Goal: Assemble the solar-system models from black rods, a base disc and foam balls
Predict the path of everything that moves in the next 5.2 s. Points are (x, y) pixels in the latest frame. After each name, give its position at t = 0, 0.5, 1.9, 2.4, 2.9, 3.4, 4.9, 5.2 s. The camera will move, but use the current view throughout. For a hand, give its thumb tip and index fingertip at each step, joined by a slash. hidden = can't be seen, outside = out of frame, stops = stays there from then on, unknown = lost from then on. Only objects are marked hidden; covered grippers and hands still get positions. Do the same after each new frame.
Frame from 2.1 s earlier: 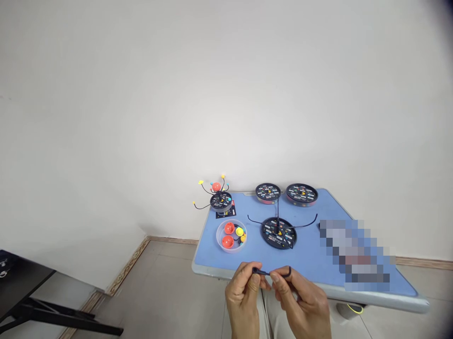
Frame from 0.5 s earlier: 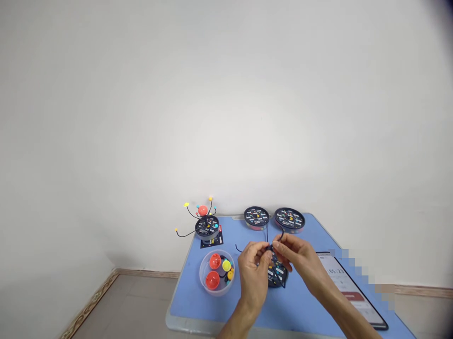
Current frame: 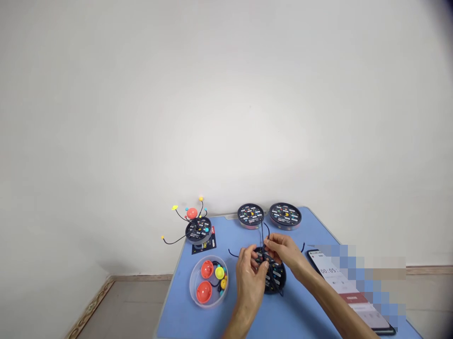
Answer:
curved black rod with connector: (268, 236) (262, 236) (260, 245) stops
short curved black rod: hidden hidden hidden hidden hidden (214, 259) hidden (254, 308)
left hand: (262, 263)/(258, 246) (260, 258)/(267, 256) (258, 274)/(261, 266) (203, 286)/(213, 279) (194, 291)/(205, 294) (192, 283)/(206, 279) (203, 266)/(207, 268) (209, 274)/(212, 282)
right hand: (261, 240)/(269, 249) (259, 242)/(266, 251) (266, 246)/(269, 253) (222, 280)/(221, 292) (207, 281)/(206, 296) (214, 258)/(217, 266) unknown

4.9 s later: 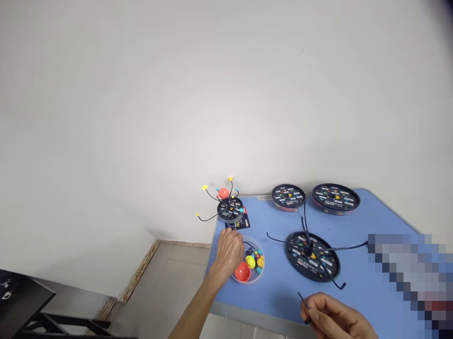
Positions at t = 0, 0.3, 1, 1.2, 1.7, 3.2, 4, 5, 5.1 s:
short curved black rod: hidden (308, 294) (315, 323) outside outside outside outside outside outside
small black connector: hidden hidden (278, 298) (291, 318) outside outside outside outside outside
left hand: (238, 242)/(242, 245) (245, 250)/(248, 257) (277, 302)/(282, 290) (293, 326)/(296, 307) outside outside outside outside outside

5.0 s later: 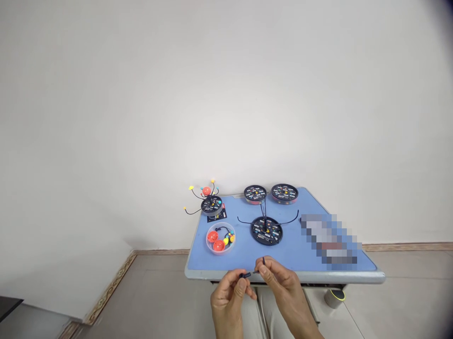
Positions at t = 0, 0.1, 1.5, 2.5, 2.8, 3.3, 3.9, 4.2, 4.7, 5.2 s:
short curved black rod: (260, 267) (260, 268) (275, 275) (267, 268) (267, 268) (267, 265) (266, 266) (266, 268) (266, 270) (268, 259)
small black connector: (246, 275) (246, 276) (251, 284) (251, 275) (252, 275) (253, 272) (255, 271) (256, 272) (257, 272) (259, 261)
left hand: (244, 275)/(243, 271) (244, 276)/(244, 272) (250, 287)/(248, 279) (250, 276)/(248, 272) (251, 275)/(250, 272) (254, 274)/(252, 270) (254, 273)/(253, 270) (256, 275)/(253, 269) (257, 274)/(257, 270) (259, 262)/(259, 256)
right hand: (258, 265)/(259, 278) (259, 265)/(259, 278) (275, 268)/(282, 286) (266, 262)/(263, 272) (267, 262)/(264, 273) (267, 260)/(267, 276) (266, 261)/(263, 271) (267, 263)/(264, 274) (266, 266)/(263, 276) (266, 258)/(263, 259)

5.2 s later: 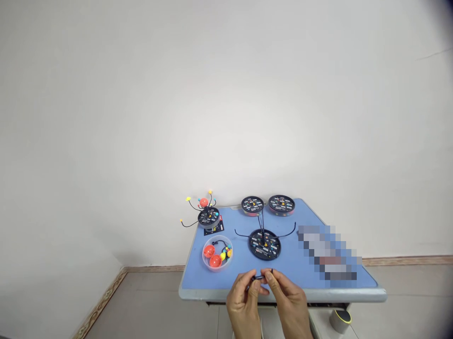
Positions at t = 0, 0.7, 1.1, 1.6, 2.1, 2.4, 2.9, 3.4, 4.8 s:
short curved black rod: (266, 276) (269, 222) (268, 224) stops
small black connector: (257, 278) (261, 226) (262, 226) (262, 229) stops
short curved black rod: (222, 241) (222, 241) (222, 241) (222, 241) (222, 241) (222, 241) (222, 241) hidden (257, 262)
left hand: (257, 279)/(256, 272) (259, 233)/(260, 226) (259, 231)/(263, 227) (260, 233)/(264, 231) (260, 235)/(263, 229) (253, 259)/(259, 256) (217, 272)/(219, 259) (217, 272)/(222, 261) (214, 242)/(218, 246)
right hand: (264, 275)/(261, 276) (266, 222)/(268, 223) (264, 224)/(265, 226) (267, 229)/(265, 228) (269, 224)/(266, 220) (266, 225)/(265, 222) (221, 244)/(222, 245) unknown

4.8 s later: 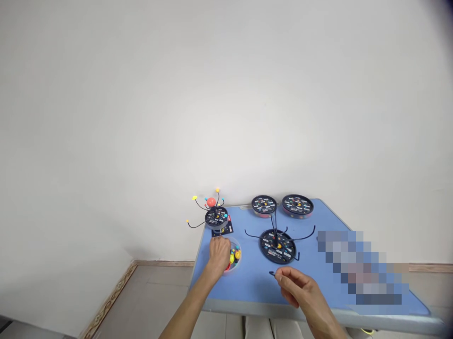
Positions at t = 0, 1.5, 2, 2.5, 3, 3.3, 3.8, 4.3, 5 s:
short curved black rod: (275, 275) (261, 271) (265, 279) (268, 281) (265, 280) (278, 272) (284, 286) stops
small black connector: hidden (243, 273) (254, 282) (259, 289) (259, 292) (260, 296) (261, 295) (265, 295) (266, 295)
left hand: (223, 245)/(227, 249) (240, 271)/(247, 273) (256, 281)/(262, 281) (258, 285)/(262, 293) (258, 287)/(261, 294) (261, 298)/(263, 290) (263, 303)/(264, 292) (265, 301)/(267, 292) (267, 300)/(270, 292)
right hand: (274, 273)/(277, 284) (265, 267)/(274, 279) (262, 271)/(273, 283) (265, 273)/(266, 286) (278, 291)/(260, 280) (283, 278)/(275, 275) (282, 286)/(276, 289) (280, 283)/(276, 288) (279, 285)/(275, 290)

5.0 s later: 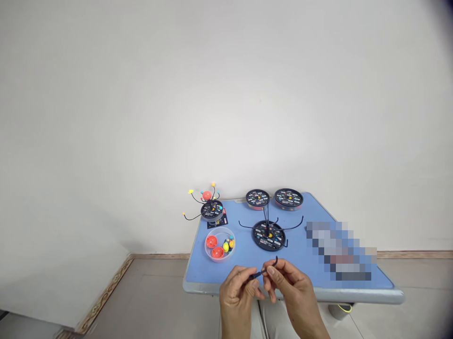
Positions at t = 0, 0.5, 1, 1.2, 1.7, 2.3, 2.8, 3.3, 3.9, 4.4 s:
short curved black rod: (271, 267) (269, 274) (274, 270) (273, 272) (272, 272) (272, 275) (269, 254) (258, 237) (255, 222) (257, 222)
small black connector: (256, 275) (256, 279) (259, 275) (259, 278) (259, 276) (259, 270) (266, 246) (262, 236) (265, 222) (265, 221)
left hand: (256, 279)/(259, 272) (254, 280)/(257, 274) (257, 279)/(254, 268) (255, 278)/(256, 273) (259, 275)/(260, 272) (256, 266)/(258, 267) (266, 249)/(265, 242) (262, 240)/(266, 233) (265, 222)/(265, 221) (263, 221)/(265, 223)
right hand: (267, 266)/(264, 271) (264, 271)/(262, 278) (270, 270)/(268, 277) (268, 271)/(267, 280) (264, 270)/(265, 281) (268, 275)/(267, 277) (273, 257)/(265, 256) (268, 239)/(260, 238) (268, 221)/(267, 230) (270, 219)/(270, 226)

